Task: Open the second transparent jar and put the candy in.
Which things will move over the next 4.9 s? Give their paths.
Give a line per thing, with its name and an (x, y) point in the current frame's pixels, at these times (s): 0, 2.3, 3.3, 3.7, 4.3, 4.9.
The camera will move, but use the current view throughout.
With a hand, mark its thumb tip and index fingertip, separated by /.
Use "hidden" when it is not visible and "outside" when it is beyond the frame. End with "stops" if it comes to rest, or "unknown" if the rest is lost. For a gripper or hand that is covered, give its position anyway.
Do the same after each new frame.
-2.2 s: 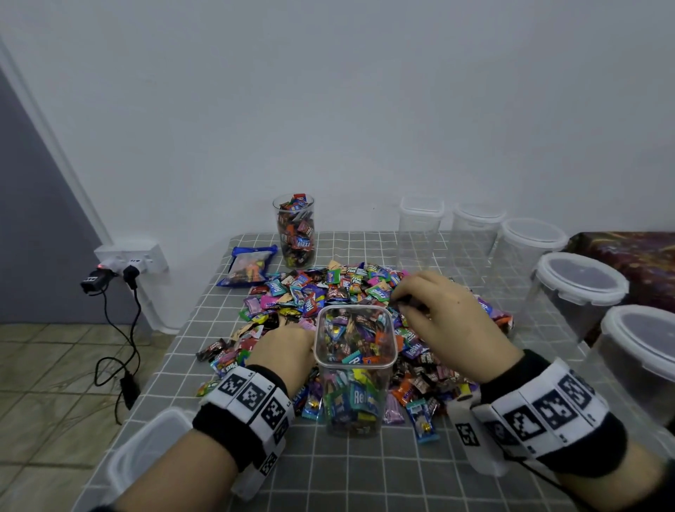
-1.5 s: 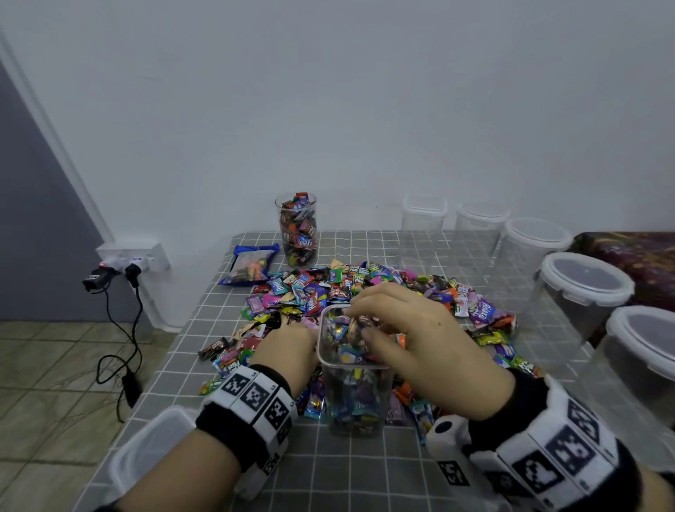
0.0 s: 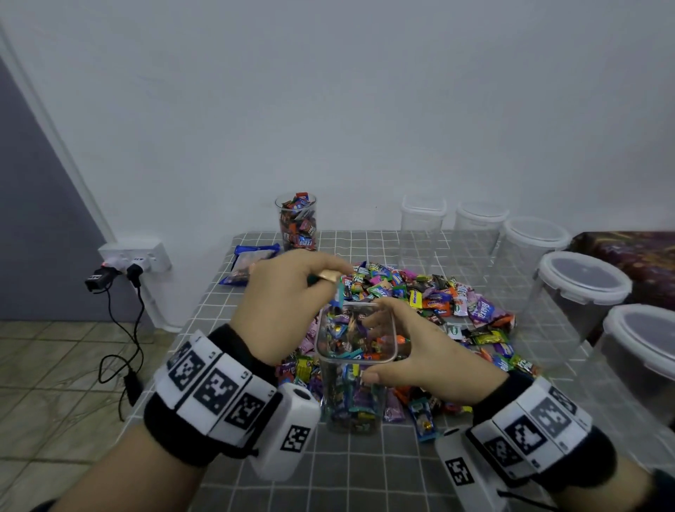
handful of wrapped candies: hidden hidden (412, 338) (414, 317) (367, 312) (358, 317)
left hand: (335, 276)/(361, 270) (318, 362)/(321, 352) (321, 333)/(317, 340) (323, 323)/(323, 330) stops
right hand: (358, 372)/(368, 297) (399, 389)/(376, 341) (405, 341)/(406, 344) (412, 315)/(416, 321) (373, 314)/(374, 316) (363, 333)/(362, 327)

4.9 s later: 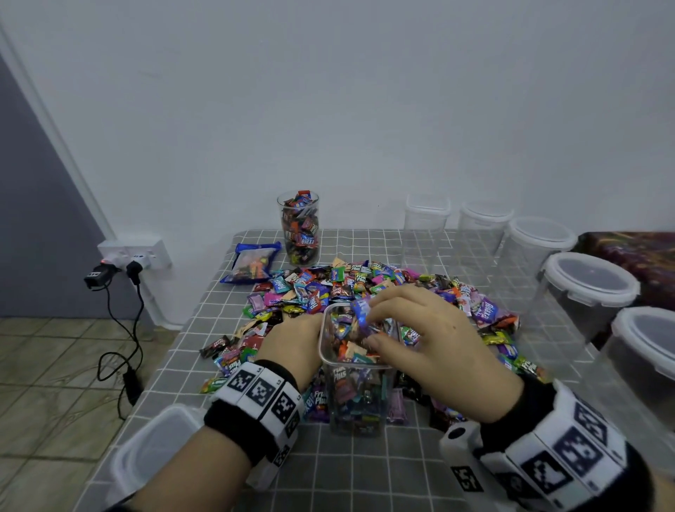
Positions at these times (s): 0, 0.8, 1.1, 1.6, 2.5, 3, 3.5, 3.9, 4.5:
handful of wrapped candies: (364, 317) (363, 351) hidden hidden hidden hidden hidden hidden hidden
handful of wrapped candies: hidden (309, 299) (357, 316) (362, 325) (367, 351) stops
left hand: (331, 325)/(328, 328) (315, 287)/(322, 288) (376, 314)/(386, 314) (385, 315)/(386, 321) (282, 405)/(282, 411) (296, 391)/(310, 386) (269, 369)/(261, 373) (263, 413)/(255, 423) (306, 346)/(301, 351)
right hand: (369, 334)/(367, 327) (361, 383)/(375, 294) (359, 385)/(367, 297) (359, 383)/(375, 294) (468, 452)/(473, 459) (464, 379)/(470, 391) (452, 377)/(456, 379) (432, 384)/(436, 393) (406, 340)/(402, 340)

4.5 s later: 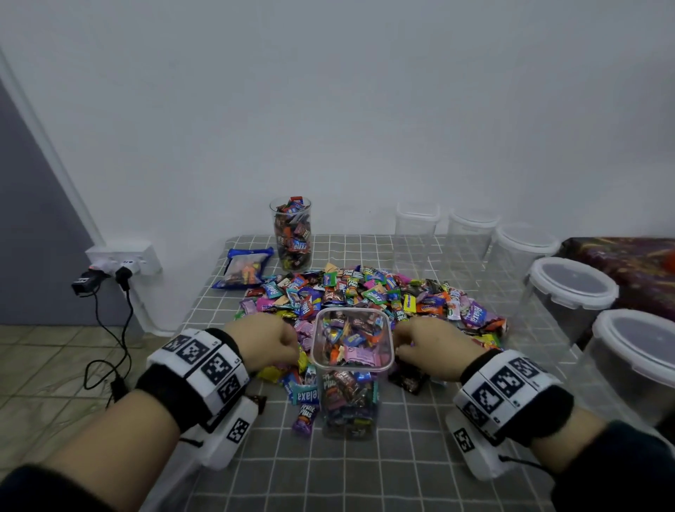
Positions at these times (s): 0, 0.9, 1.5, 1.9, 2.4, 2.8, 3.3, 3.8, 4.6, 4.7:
handful of wrapped candies: hidden hidden hidden hidden hidden hidden hidden (408, 315) (362, 330) (352, 355)
left hand: (299, 352)/(294, 356) (315, 370)/(324, 333) (313, 351)/(314, 349) (314, 342)/(305, 348) (312, 330)/(304, 334) (319, 365)/(328, 338) (308, 344)/(308, 352) (315, 328)/(311, 333) stops
right hand: (398, 345)/(394, 345) (379, 373)/(374, 332) (383, 353)/(381, 345) (392, 340)/(387, 342) (360, 367)/(358, 340) (375, 359)/(362, 353) (383, 350)/(371, 347) (411, 319)/(403, 320) (361, 332)/(344, 308) (356, 334)/(347, 290)

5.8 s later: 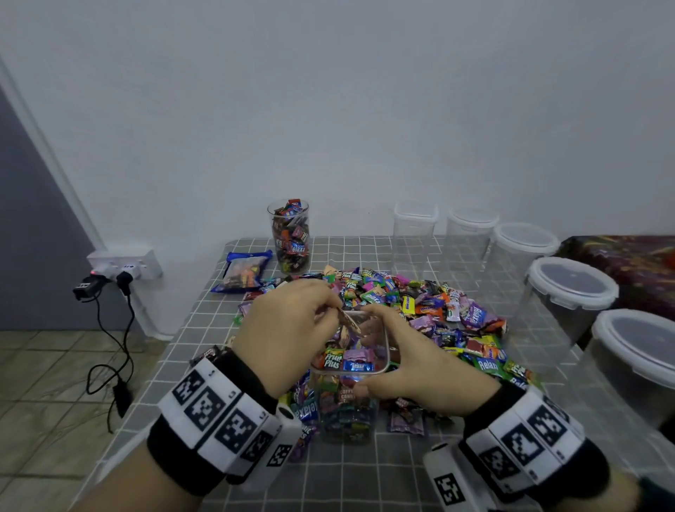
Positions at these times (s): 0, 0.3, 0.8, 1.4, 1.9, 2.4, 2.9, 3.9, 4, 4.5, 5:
handful of wrapped candies: (346, 321) (338, 328) (344, 340) (344, 340) (344, 340) (344, 340) (344, 340) hidden hidden hidden hidden
handful of wrapped candies: hidden hidden hidden hidden (408, 347) (409, 339) (417, 317) (356, 310) (353, 317) (339, 341) (339, 341)
handful of wrapped candies: hidden hidden hidden hidden (285, 348) (287, 341) (289, 333) stops
left hand: (333, 311)/(339, 314) (350, 326)/(358, 315) (266, 327)/(253, 316) (305, 353)/(285, 332) (294, 368)/(285, 347) (287, 347)/(285, 350) (284, 329)/(288, 331) (291, 321)/(293, 323) stops
right hand: (351, 386)/(356, 306) (349, 390)/(354, 305) (399, 369)/(410, 312) (391, 367)/(415, 323) (403, 370)/(402, 330) (422, 341)/(412, 343) (423, 317)/(415, 322) (353, 292)/(341, 287) (348, 302)/(334, 295) (341, 347)/(347, 278) (342, 376)/(348, 301)

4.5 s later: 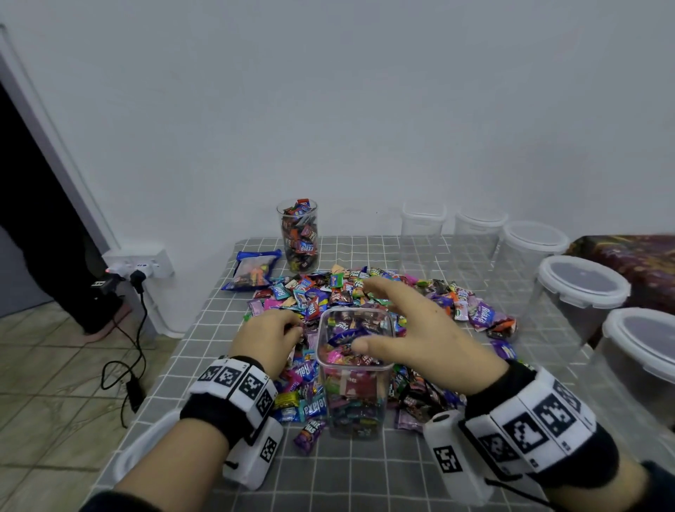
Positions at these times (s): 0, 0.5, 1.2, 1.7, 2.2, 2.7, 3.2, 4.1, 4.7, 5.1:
handful of wrapped candies: (295, 329) (297, 327) (334, 303) (355, 313) (357, 347) stops
left hand: (300, 319)/(302, 321) (302, 318)/(304, 317) (332, 302)/(340, 301) (376, 323)/(389, 305) (343, 285)/(358, 280) (300, 372)/(295, 378) (315, 413)/(311, 415) (324, 378)/(312, 320) (316, 348)/(309, 358) (319, 342)/(310, 351)
right hand: (351, 344)/(356, 276) (351, 372)/(357, 299) (351, 370)/(360, 300) (349, 374)/(350, 297) (350, 371)/(358, 299) (409, 331)/(414, 350) (407, 396)/(401, 403) (382, 374)/(387, 308) (382, 363)/(382, 355) (388, 346)/(392, 347)

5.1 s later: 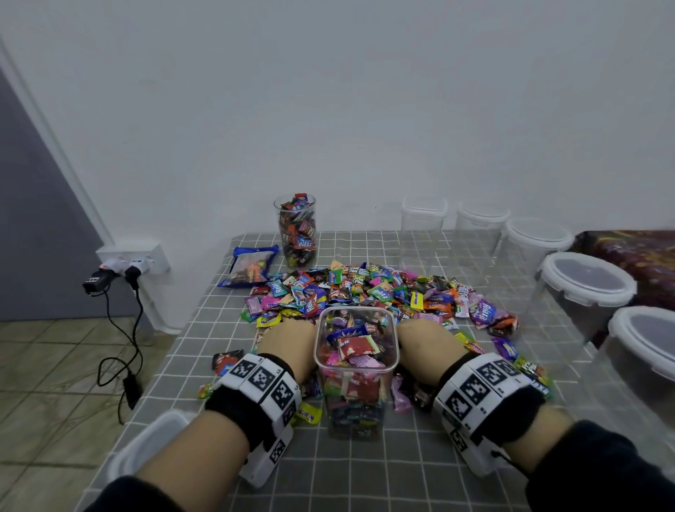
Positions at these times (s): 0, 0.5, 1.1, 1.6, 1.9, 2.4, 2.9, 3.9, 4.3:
handful of wrapped candies: hidden (402, 331) (408, 313) (373, 278) (354, 316) (352, 344) (352, 344) hidden hidden
left hand: (317, 340)/(309, 349) (319, 328)/(320, 328) (323, 328)/(324, 328) (329, 329)/(324, 329) (330, 325)/(324, 327) (325, 326)/(326, 323) (325, 316)/(321, 319) (377, 310)/(379, 288) (372, 321)/(377, 319)
right hand: (388, 343)/(392, 345) (387, 324)/(392, 331) (403, 309)/(398, 301) (376, 283)/(365, 274) (363, 314)/(350, 307) (362, 349)/(367, 277) (366, 378)/(362, 304) stops

